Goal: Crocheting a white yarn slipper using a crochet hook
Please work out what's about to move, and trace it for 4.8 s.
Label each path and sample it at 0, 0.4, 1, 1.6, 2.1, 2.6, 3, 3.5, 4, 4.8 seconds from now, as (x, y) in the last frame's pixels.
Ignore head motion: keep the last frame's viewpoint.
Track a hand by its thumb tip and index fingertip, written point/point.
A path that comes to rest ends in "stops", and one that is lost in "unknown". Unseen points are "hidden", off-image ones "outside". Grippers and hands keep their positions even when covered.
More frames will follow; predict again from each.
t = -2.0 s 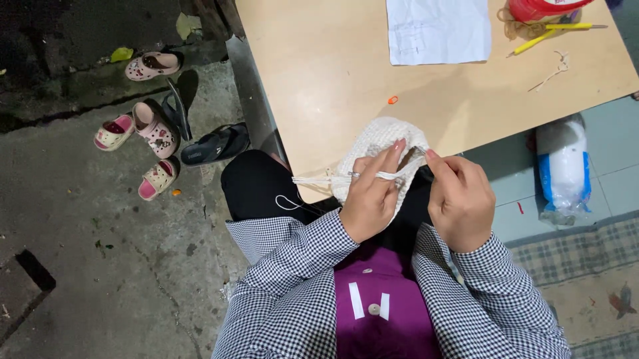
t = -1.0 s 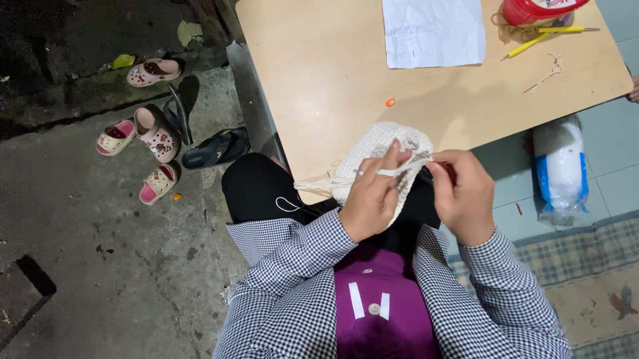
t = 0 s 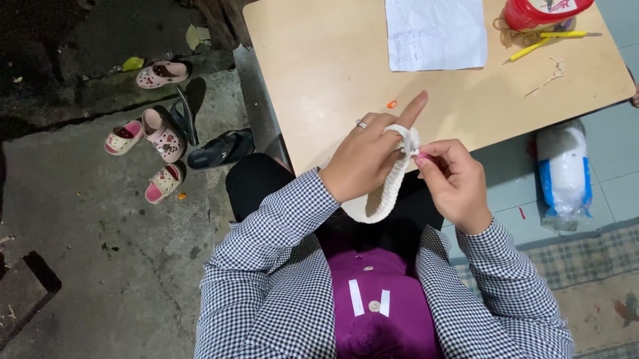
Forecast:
white crocheted slipper: (381, 185) (380, 187) (374, 187) (378, 179) (381, 179) (378, 177) (376, 169) (370, 171) (365, 160) (370, 172)
pink-handled crochet hook: (420, 157) (415, 158) (416, 157) (417, 145) (412, 132) (411, 128) (418, 133) (417, 138) (413, 128) (399, 131)
left hand: (408, 153)/(417, 133) (391, 149)/(406, 119) (394, 158)/(403, 139) (391, 136)/(389, 84) (394, 128)/(403, 104) (391, 124)/(398, 107) (393, 138)/(382, 84) (384, 110)/(396, 104) (347, 139)/(353, 130) (374, 133)/(369, 137)
right hand: (421, 159)/(421, 149) (416, 160)/(422, 148) (414, 155)/(418, 150) (417, 147)/(415, 135) (427, 149)/(412, 127) (431, 145)/(413, 124) (424, 142)/(413, 119) (386, 146)/(394, 107) (394, 130)/(400, 117) (388, 133)/(388, 113)

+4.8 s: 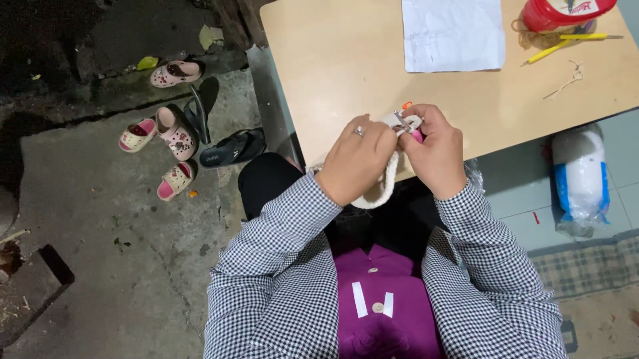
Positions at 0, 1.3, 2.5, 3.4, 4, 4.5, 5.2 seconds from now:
pink-handled crochet hook: (414, 134) (411, 143) (409, 138) (409, 134) (413, 120) (415, 121) (409, 129)
left hand: (389, 135)/(385, 139) (376, 130)/(381, 104) (381, 133)/(388, 111) (380, 125)/(387, 117) (394, 118)/(395, 109) (398, 121)/(403, 113) (397, 129)/(386, 85)
right hand: (403, 136)/(403, 116) (410, 149)/(415, 134) (430, 152)/(410, 134) (422, 146)/(408, 131) (432, 137)/(414, 121) (435, 138)/(417, 121) (409, 137)/(410, 129)

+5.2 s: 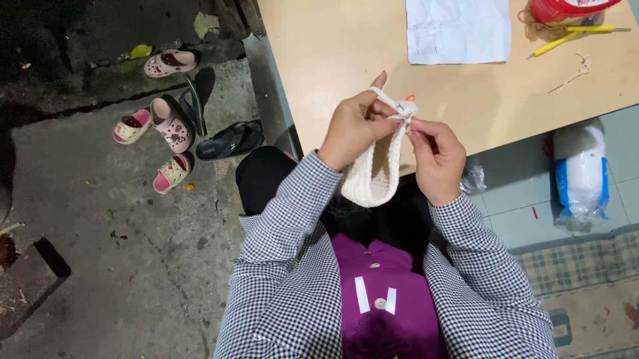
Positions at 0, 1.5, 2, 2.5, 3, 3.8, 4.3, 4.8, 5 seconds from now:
white crocheted slipper: (375, 168) (377, 170) (380, 176) (388, 183) (390, 180) (377, 175) (391, 171) (384, 170) (378, 169)
pink-handled crochet hook: (411, 123) (426, 124) (428, 126) (413, 145) (417, 140) (420, 125) (423, 125) (418, 132) (417, 131)
left hand: (399, 123)/(388, 76) (400, 132)/(397, 124) (399, 133)/(393, 130) (404, 137)/(403, 126) (402, 136)/(398, 131) (395, 130)/(392, 74) (399, 130)/(398, 100) (369, 105)/(384, 120) (351, 122)/(360, 127)
right hand: (411, 131)/(413, 123) (429, 129)/(418, 111) (430, 130)/(424, 112) (422, 147)/(420, 147) (441, 145)/(425, 139) (424, 132)/(419, 113) (427, 126)/(423, 107) (401, 137)/(409, 121) (397, 136)/(411, 117)

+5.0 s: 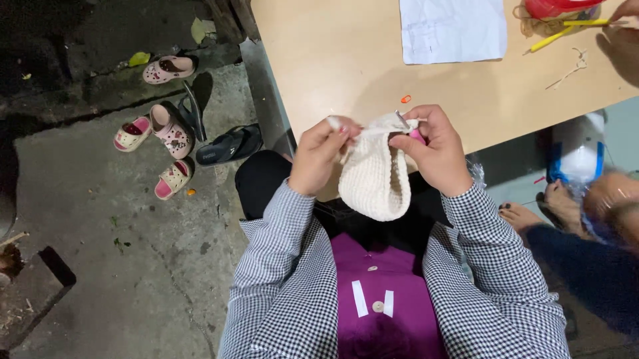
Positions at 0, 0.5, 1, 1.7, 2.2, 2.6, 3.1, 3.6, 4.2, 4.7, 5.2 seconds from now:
white crocheted slipper: (375, 172) (358, 181) (373, 135) (366, 123) (373, 133) (386, 141) (383, 146) (376, 143) (378, 144) (382, 148) (385, 151)
pink-handled crochet hook: (413, 133) (417, 155) (439, 131) (436, 142) (435, 144) (434, 138) (432, 155) (429, 162) (434, 157) (436, 164) (439, 170)
left hand: (347, 126)/(356, 131) (327, 120)/(336, 118) (317, 162)/(310, 165) (413, 143)/(409, 142) (386, 165)/(410, 161) (414, 142)/(424, 94) (411, 142)/(420, 121) (410, 149)/(414, 144) (415, 153)/(419, 136) (419, 159)/(420, 151) (421, 161)/(421, 161)
right hand: (394, 139)/(407, 119) (393, 167)/(395, 150) (417, 133)/(433, 119) (420, 148)/(430, 127) (420, 148)/(430, 132) (419, 140)/(439, 119) (430, 161)/(435, 147) (438, 185)/(428, 166) (449, 185)/(431, 158) (454, 203)/(435, 167) (458, 210)/(439, 172)

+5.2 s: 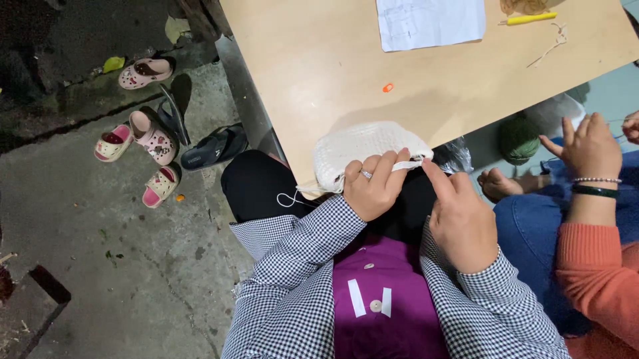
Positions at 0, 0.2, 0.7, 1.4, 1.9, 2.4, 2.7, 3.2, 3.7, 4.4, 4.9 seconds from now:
white crocheted slipper: (367, 146) (369, 147) (368, 134) (380, 121) (384, 121) (387, 128) (388, 131) (390, 133) (381, 123) (381, 126) (423, 136)
pink-handled crochet hook: (423, 161) (423, 162) (423, 153) (439, 121) (453, 123) (461, 140) (463, 150) (461, 154) (457, 132) (453, 125) (445, 85)
left hand: (404, 154)/(405, 153) (409, 159)/(409, 158) (398, 144)/(400, 132) (403, 123)/(414, 96) (406, 117)/(417, 97) (409, 124)/(413, 119) (411, 129)/(414, 130) (428, 135)/(414, 131) (440, 140)/(448, 122) (433, 132)/(422, 133) (422, 131)/(430, 95)
right hand: (445, 199)/(424, 163) (442, 195)/(423, 163) (421, 157)/(430, 149) (442, 129)/(445, 127) (467, 129)/(470, 139) (475, 150)/(475, 148) (478, 156)/(479, 158) (463, 161)/(467, 159) (466, 144)/(453, 117) (453, 134)/(454, 116) (460, 98)/(446, 83)

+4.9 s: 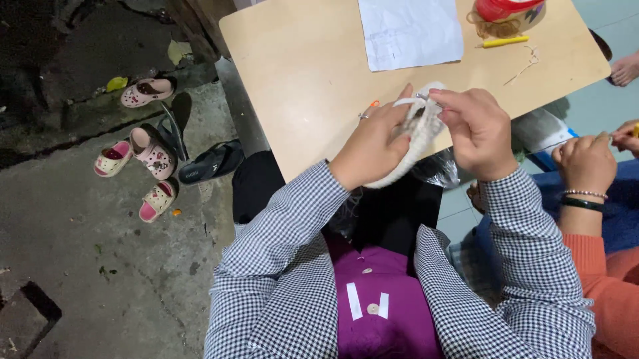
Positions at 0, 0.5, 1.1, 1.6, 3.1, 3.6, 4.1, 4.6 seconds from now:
white crocheted slipper: (411, 145) (396, 180) (383, 186) (381, 183) (359, 198) (355, 220) (348, 225) (343, 232)
pink-handled crochet hook: (429, 98) (402, 132) (386, 141) (384, 145) (376, 147) (389, 162) (391, 168) (393, 168)
left hand: (410, 140)/(416, 107) (391, 143)/(391, 126) (368, 144)/(370, 112) (369, 139)/(374, 108) (361, 147)/(363, 102) (367, 164)/(371, 97) (365, 168)/(370, 97) (368, 171)/(381, 93)
right hand: (443, 109)/(430, 96) (404, 135)/(405, 119) (386, 139)/(387, 128) (390, 144)/(383, 137) (379, 148)/(379, 140) (391, 164)/(389, 156) (396, 169)/(392, 162) (401, 166)/(398, 162)

